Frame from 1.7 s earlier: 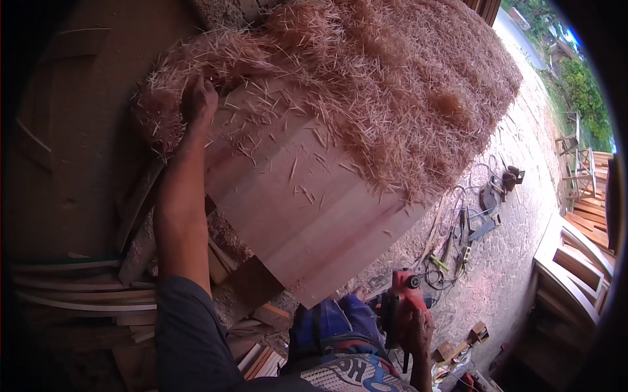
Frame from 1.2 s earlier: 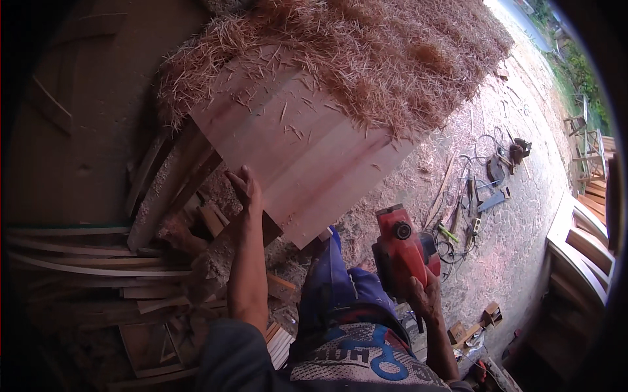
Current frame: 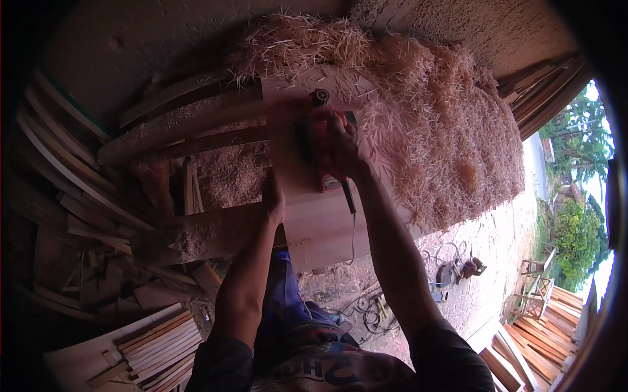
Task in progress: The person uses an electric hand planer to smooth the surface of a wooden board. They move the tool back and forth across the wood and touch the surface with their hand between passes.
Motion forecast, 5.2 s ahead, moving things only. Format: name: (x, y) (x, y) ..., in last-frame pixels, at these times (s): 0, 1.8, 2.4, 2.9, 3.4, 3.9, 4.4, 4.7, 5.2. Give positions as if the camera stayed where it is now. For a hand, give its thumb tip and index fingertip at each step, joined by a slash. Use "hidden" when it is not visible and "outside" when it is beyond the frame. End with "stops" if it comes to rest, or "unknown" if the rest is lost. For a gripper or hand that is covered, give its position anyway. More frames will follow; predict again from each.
red electric hand planer: (326, 139) (315, 163) (309, 164) (319, 239) (296, 100) (321, 275) (286, 116) (285, 148) (312, 257)
left hand: (272, 169)/(277, 168) (258, 218)/(267, 218) (263, 244)/(290, 246) (263, 248)/(285, 249) (261, 250)/(292, 257) (259, 236)/(285, 243) (257, 244)/(284, 248) (252, 242)/(280, 249) (258, 235)/(284, 244)
right hand: (327, 124)/(319, 121) (314, 166)/(312, 164) (312, 163)/(313, 148) (325, 247)/(326, 242) (299, 76)/(291, 80) (324, 287)/(329, 280) (281, 107)/(285, 96) (286, 150)/(287, 129) (314, 273)/(318, 267)

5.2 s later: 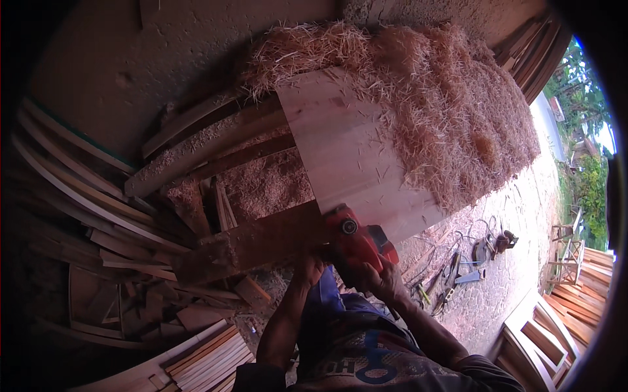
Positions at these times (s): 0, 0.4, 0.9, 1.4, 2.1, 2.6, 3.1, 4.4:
red electric hand planer: (358, 249) (315, 115) (351, 240) (319, 177) (350, 254) (316, 174) (365, 158) (391, 191)
left hand: (302, 238)/(329, 243) (307, 243)/(331, 242) (306, 236)/(324, 237) (301, 238)/(324, 238) (305, 234)/(322, 233) (304, 234)/(328, 234) (313, 218)/(319, 213) (304, 198)/(302, 195)
right hand: (363, 264)/(365, 258) (305, 116)/(303, 94) (354, 262)/(354, 249) (309, 176)/(313, 168) (355, 270)/(360, 260) (311, 166)/(317, 165) (369, 142)/(361, 152) (396, 202)/(393, 192)

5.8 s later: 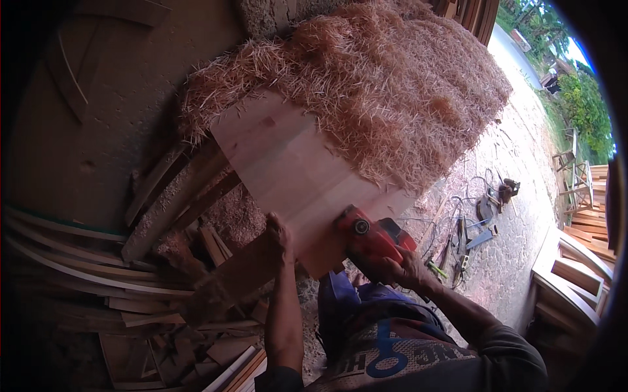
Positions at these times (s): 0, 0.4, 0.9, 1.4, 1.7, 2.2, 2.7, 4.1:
red electric hand planer: (375, 243) (288, 141) (309, 200) (312, 195) (269, 122) (355, 246) (273, 154) (292, 129)
left hand: (271, 213)/(272, 215) (280, 224)/(276, 223) (275, 229)/(263, 221) (283, 230)/(270, 220) (281, 220)/(281, 219) unknown
right hand: (381, 257)/(379, 248) (274, 140)/(271, 131) (313, 200)/(312, 201) (311, 195)/(312, 192) (252, 110)/(256, 114) (361, 260)/(360, 252) (259, 151)/(269, 150) (298, 116)/(293, 123)

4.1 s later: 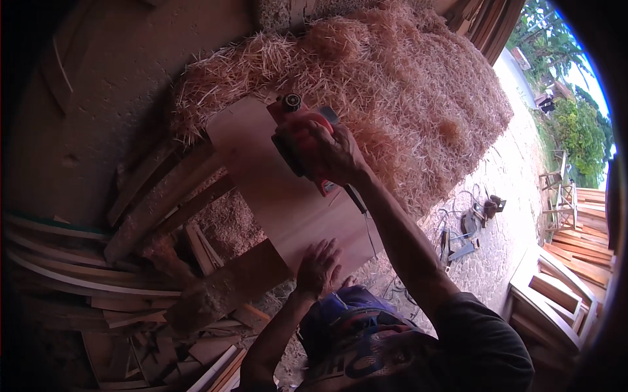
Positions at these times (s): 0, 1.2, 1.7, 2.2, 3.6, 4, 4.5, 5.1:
red electric hand planer: (308, 142) (404, 259) (353, 171) (363, 172) (358, 296) (377, 305) (415, 328) (420, 309)
pile of wood shavings: (383, 98) (383, 98) (383, 98) (383, 98) (383, 98) (383, 98) (383, 98) (473, 97)
left hand: (336, 265)/(334, 246) (279, 178)/(262, 163) (280, 185)/(264, 169) (279, 185)/(263, 169) unknown
right hand: (317, 130)/(309, 134) (413, 273)/(408, 268) (353, 165)/(346, 168) (364, 177)/(359, 168) (362, 296)/(351, 298) (381, 303)/(371, 304) (423, 319)/(419, 322) (427, 300)/(421, 305)

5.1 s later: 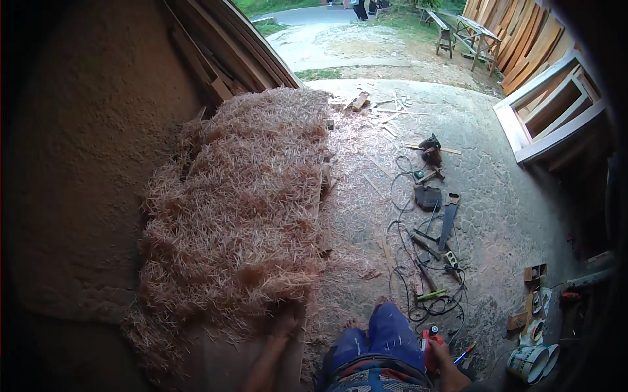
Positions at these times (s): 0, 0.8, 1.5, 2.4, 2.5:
red electric hand planer: (432, 349) (421, 231) (433, 201) hidden hidden
wide wooden board: (240, 314) (240, 314) (240, 314) (276, 275) (274, 278)
pile of wood shavings: (235, 216) (250, 157) (219, 205) stops
left hand: (301, 313)/(293, 297) (271, 208)/(263, 201) (270, 179)/(262, 180) (302, 337)/(309, 345) (305, 337)/(306, 338)
right hand: (429, 340)/(432, 342) (423, 224)/(425, 228) (440, 200)/(438, 206) (324, 142)/(318, 152) (323, 141)/(317, 149)

